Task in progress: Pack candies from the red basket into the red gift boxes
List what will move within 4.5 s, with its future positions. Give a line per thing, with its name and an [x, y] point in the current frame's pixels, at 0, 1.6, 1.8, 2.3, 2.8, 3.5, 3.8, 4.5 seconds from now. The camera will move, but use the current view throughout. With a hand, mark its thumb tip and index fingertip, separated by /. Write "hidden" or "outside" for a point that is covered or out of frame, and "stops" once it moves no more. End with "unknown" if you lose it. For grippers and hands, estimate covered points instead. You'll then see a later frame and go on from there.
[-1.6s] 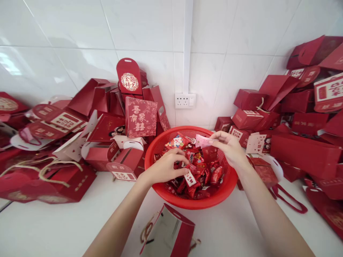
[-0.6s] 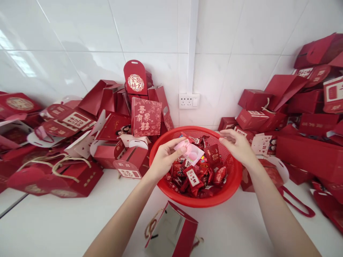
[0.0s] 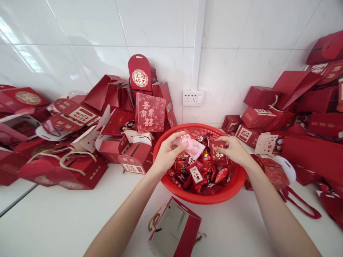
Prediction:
pink candy packet: [191, 146] [193, 169] [193, 170] [190, 162] [188, 162] [187, 164] [185, 164] hidden
dark red packet with gold characters: [218, 151] [195, 164] [196, 165] [192, 156] [191, 156] [191, 157] [191, 157] [184, 169]
white double-happiness packet: hidden [195, 150] [196, 151] [190, 144] [189, 145] [188, 146] [189, 147] [191, 159]
bright red wrapped candy: hidden hidden hidden [212, 145] [214, 142] [218, 136] hidden hidden
left hand: [191, 144]/[188, 134] [199, 150]/[182, 160] [200, 150]/[181, 160] [192, 142]/[184, 155] [192, 142]/[191, 147] [192, 143]/[192, 143] [191, 143]/[190, 144] [193, 156]/[191, 154]

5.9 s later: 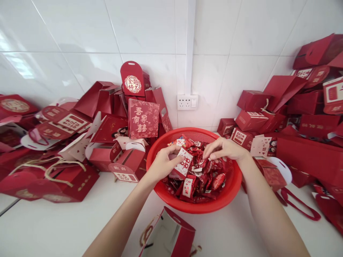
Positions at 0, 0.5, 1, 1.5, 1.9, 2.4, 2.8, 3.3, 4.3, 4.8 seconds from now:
white double-happiness packet: [183, 161] [183, 162] [183, 162] [184, 158] [182, 156] [182, 154] [184, 164] [180, 157] [179, 148] [181, 147]
red candy with white round emblem and white ends: [197, 170] [202, 170] [204, 167] [203, 165] [205, 146] [200, 150] [194, 156] [188, 148] [198, 142] [196, 165]
left hand: [186, 157]/[186, 154] [186, 157]/[185, 155] [187, 157]/[186, 154] [185, 154]/[185, 141] [183, 152]/[184, 143] [183, 152]/[187, 150] [193, 162]/[191, 162] [186, 151]/[186, 157] [178, 149]/[176, 137] [180, 148]/[172, 132]
right hand: [208, 157]/[205, 156] [208, 171]/[200, 165] [209, 178]/[204, 161] [205, 170]/[200, 161] [204, 151]/[206, 143] [198, 154]/[199, 147] [193, 165]/[186, 148] [189, 158]/[192, 153] [200, 139]/[201, 136] [191, 156]/[191, 147]

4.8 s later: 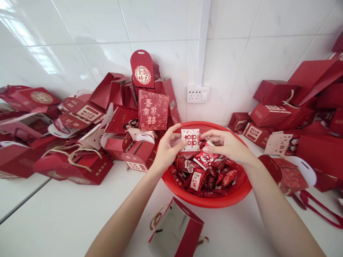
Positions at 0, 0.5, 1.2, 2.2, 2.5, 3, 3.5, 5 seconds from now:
pink candy packet: hidden hidden hidden hidden hidden hidden [180, 141] [173, 140]
dark red packet with gold characters: hidden hidden [186, 156] hidden hidden [196, 139] hidden hidden
white double-happiness packet: [190, 140] [197, 147] [188, 143] [188, 144] [187, 142] [188, 142] [192, 146] [181, 144]
shiny red and gold candy packet: hidden hidden hidden hidden [204, 139] [207, 131] [214, 133] [191, 146]
left hand: [190, 141]/[182, 125] [198, 156]/[194, 138] [190, 143]/[189, 135] [189, 144]/[187, 138] [189, 142]/[187, 135] [190, 143]/[185, 131] [192, 150]/[186, 132] [193, 142]/[188, 137]
right hand: [201, 149]/[201, 141] [201, 152]/[204, 150] [215, 137]/[212, 131] [204, 142]/[202, 141] [203, 132]/[202, 129] [208, 137]/[207, 127] [213, 136]/[214, 124] [219, 159]/[207, 150]

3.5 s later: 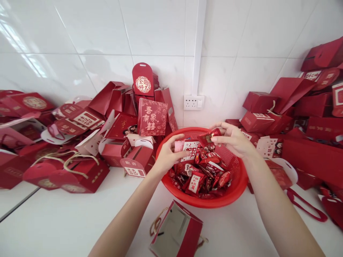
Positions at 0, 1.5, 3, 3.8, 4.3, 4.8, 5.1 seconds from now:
white double-happiness packet: [190, 151] [180, 149] [181, 150] [182, 153] [184, 150] [186, 151] [187, 151]
shiny red and gold candy packet: [210, 138] [190, 151] [190, 154] [191, 160] [194, 158] [197, 156] [199, 161]
small orange-red candy packet: hidden hidden hidden [200, 152] [206, 148] [221, 145] [218, 149]
left hand: [191, 154]/[184, 138] [192, 147]/[186, 143] [193, 150]/[188, 143] [194, 156]/[193, 149] [197, 155]/[196, 143] [200, 154]/[196, 143] [204, 157]/[201, 146]
right hand: [209, 141]/[209, 131] [215, 163]/[203, 155] [208, 171]/[200, 171] [200, 148]/[203, 146] [202, 151]/[201, 149] [217, 147]/[215, 143] [213, 155]/[212, 152]

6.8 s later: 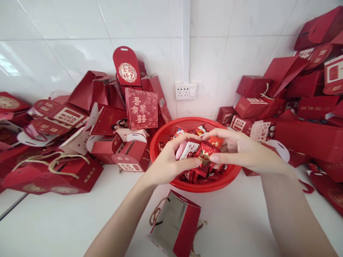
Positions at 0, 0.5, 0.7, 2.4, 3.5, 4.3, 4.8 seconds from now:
pink candy packet: [181, 149] [164, 191] [176, 191] [187, 171] [174, 151] [170, 151] [172, 157]
dark red packet with gold characters: hidden hidden hidden hidden hidden [194, 173] [194, 158]
white double-happiness packet: [189, 151] hidden hidden [194, 175] [206, 146] [207, 159] [211, 149]
shiny red and gold candy packet: [204, 158] [212, 173] [221, 183] [197, 218] stops
small orange-red candy packet: [215, 142] [230, 156] [247, 166] hidden hidden hidden hidden
open red gift box with rope handles: [175, 223] [175, 223] [176, 235] [198, 224] stops
left hand: [204, 160]/[203, 143] [164, 205]/[167, 193] [168, 200]/[176, 197] [193, 185]/[207, 170] [204, 163]/[192, 143] [196, 158]/[189, 139] [189, 140]/[189, 136]
right hand: [208, 158]/[200, 144] [217, 178]/[212, 161] [229, 193]/[222, 173] [209, 220]/[203, 218] [204, 161]/[197, 144] [221, 157]/[219, 147] [222, 151]/[213, 125]

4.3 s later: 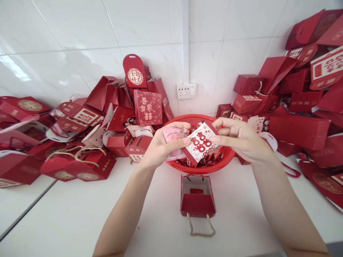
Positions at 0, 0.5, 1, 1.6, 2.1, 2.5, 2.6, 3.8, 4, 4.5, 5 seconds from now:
pink candy packet: [174, 137] [175, 142] [182, 144] [182, 142] [182, 144] [182, 146] [180, 142] [198, 132] stops
dark red packet with gold characters: [192, 152] [193, 143] [193, 133] [191, 132] [210, 139] [209, 137] [208, 138] [210, 151] [213, 150] [211, 153] [205, 155]
white double-happiness packet: [202, 141] [206, 136] [208, 132] [208, 132] hidden hidden hidden hidden hidden hidden hidden
left hand: [193, 141]/[189, 128] [188, 128]/[188, 126] [200, 140]/[193, 134] [199, 140]/[193, 136] [185, 139]/[195, 144] [186, 138]/[194, 140] [188, 137]/[193, 133] [189, 128]/[191, 121] [190, 130]/[190, 123] [195, 131]/[194, 135] [190, 130]/[190, 128]
right hand: [211, 138]/[212, 133] [213, 136]/[207, 117] [214, 131]/[213, 118] [212, 149]/[208, 110] [215, 163]/[207, 113] [211, 148]/[201, 122] [212, 146]/[202, 122] [205, 129]/[204, 139] [208, 128]/[210, 139] [204, 135]/[205, 144] [197, 138]/[198, 147]

